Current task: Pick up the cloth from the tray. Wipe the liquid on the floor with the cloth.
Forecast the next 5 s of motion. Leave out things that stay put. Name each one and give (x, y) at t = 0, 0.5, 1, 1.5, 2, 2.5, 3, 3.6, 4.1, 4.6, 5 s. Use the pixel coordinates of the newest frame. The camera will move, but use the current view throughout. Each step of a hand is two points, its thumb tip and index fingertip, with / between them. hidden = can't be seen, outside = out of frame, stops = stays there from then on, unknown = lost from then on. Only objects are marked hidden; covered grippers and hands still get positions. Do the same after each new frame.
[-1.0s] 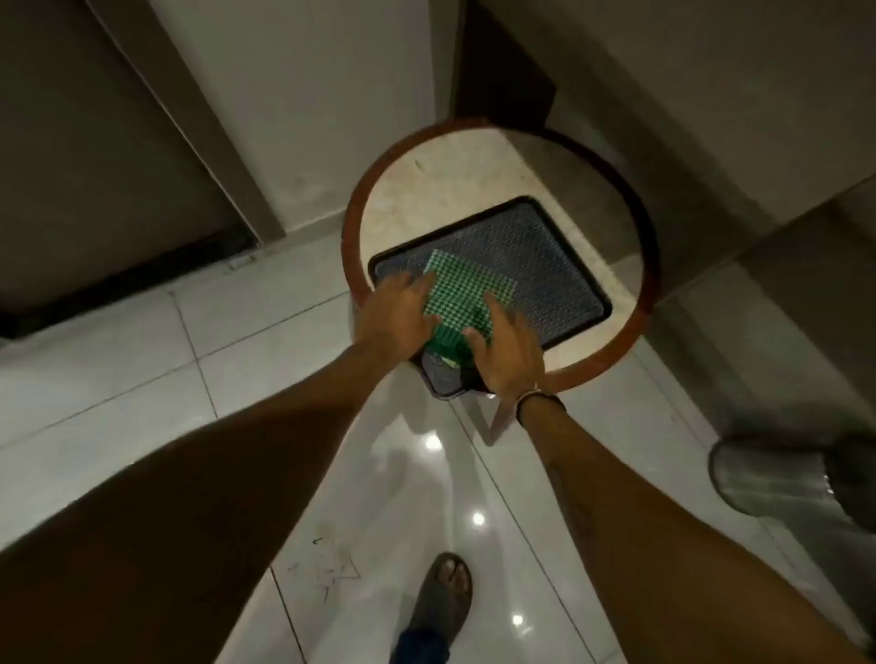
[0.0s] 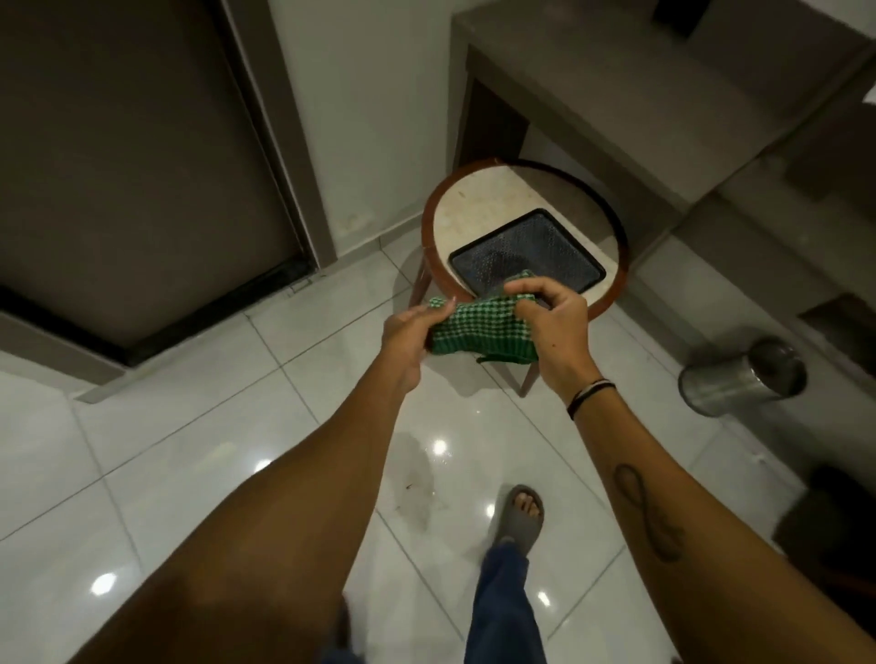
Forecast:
green checkered cloth: (485, 329) (395, 532) (409, 612) (426, 549) (426, 557) (432, 531) (413, 528) (430, 482) (383, 503) (399, 506) (432, 510)
left hand: (453, 310)/(449, 310) (363, 529)/(359, 513) (379, 599)/(383, 590) (384, 553)/(379, 535) (372, 531)/(366, 505) (374, 532)/(368, 506) (375, 524)/(370, 498) (375, 526)/(365, 500) (349, 510)/(337, 489) (359, 511)/(349, 488) (386, 519)/(381, 493)
right hand: (516, 313)/(505, 295) (423, 530)/(451, 493) (432, 607)/(438, 578) (433, 556)/(448, 531) (411, 558)/(421, 530) (418, 524)/(431, 501) (399, 532)/(404, 504) (414, 480)/(428, 458) (369, 505)/(377, 478) (383, 509)/(391, 483) (415, 505)/(430, 484)

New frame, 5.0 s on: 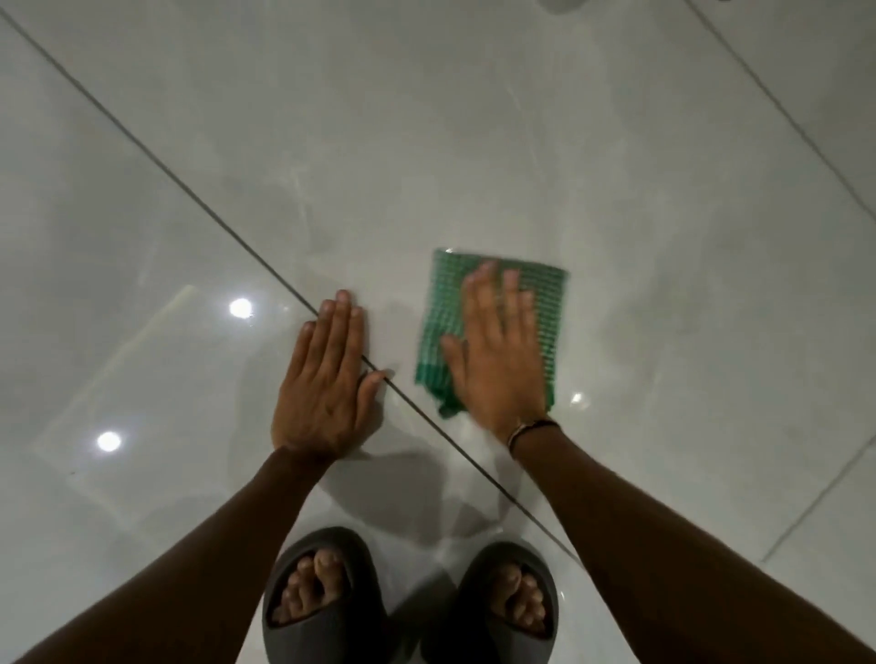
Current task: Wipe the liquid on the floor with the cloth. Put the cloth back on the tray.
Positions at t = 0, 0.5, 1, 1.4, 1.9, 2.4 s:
green checkered cloth: (491, 331) (498, 314) (468, 374) (475, 329) hidden hidden
left hand: (374, 367)/(349, 308) (380, 367)/(347, 306) (438, 373)/(413, 367) (411, 305)/(399, 293) unknown
right hand: (445, 326)/(476, 270) (450, 311)/(488, 257) (495, 367)/(526, 332) (524, 321)/(525, 317) unknown

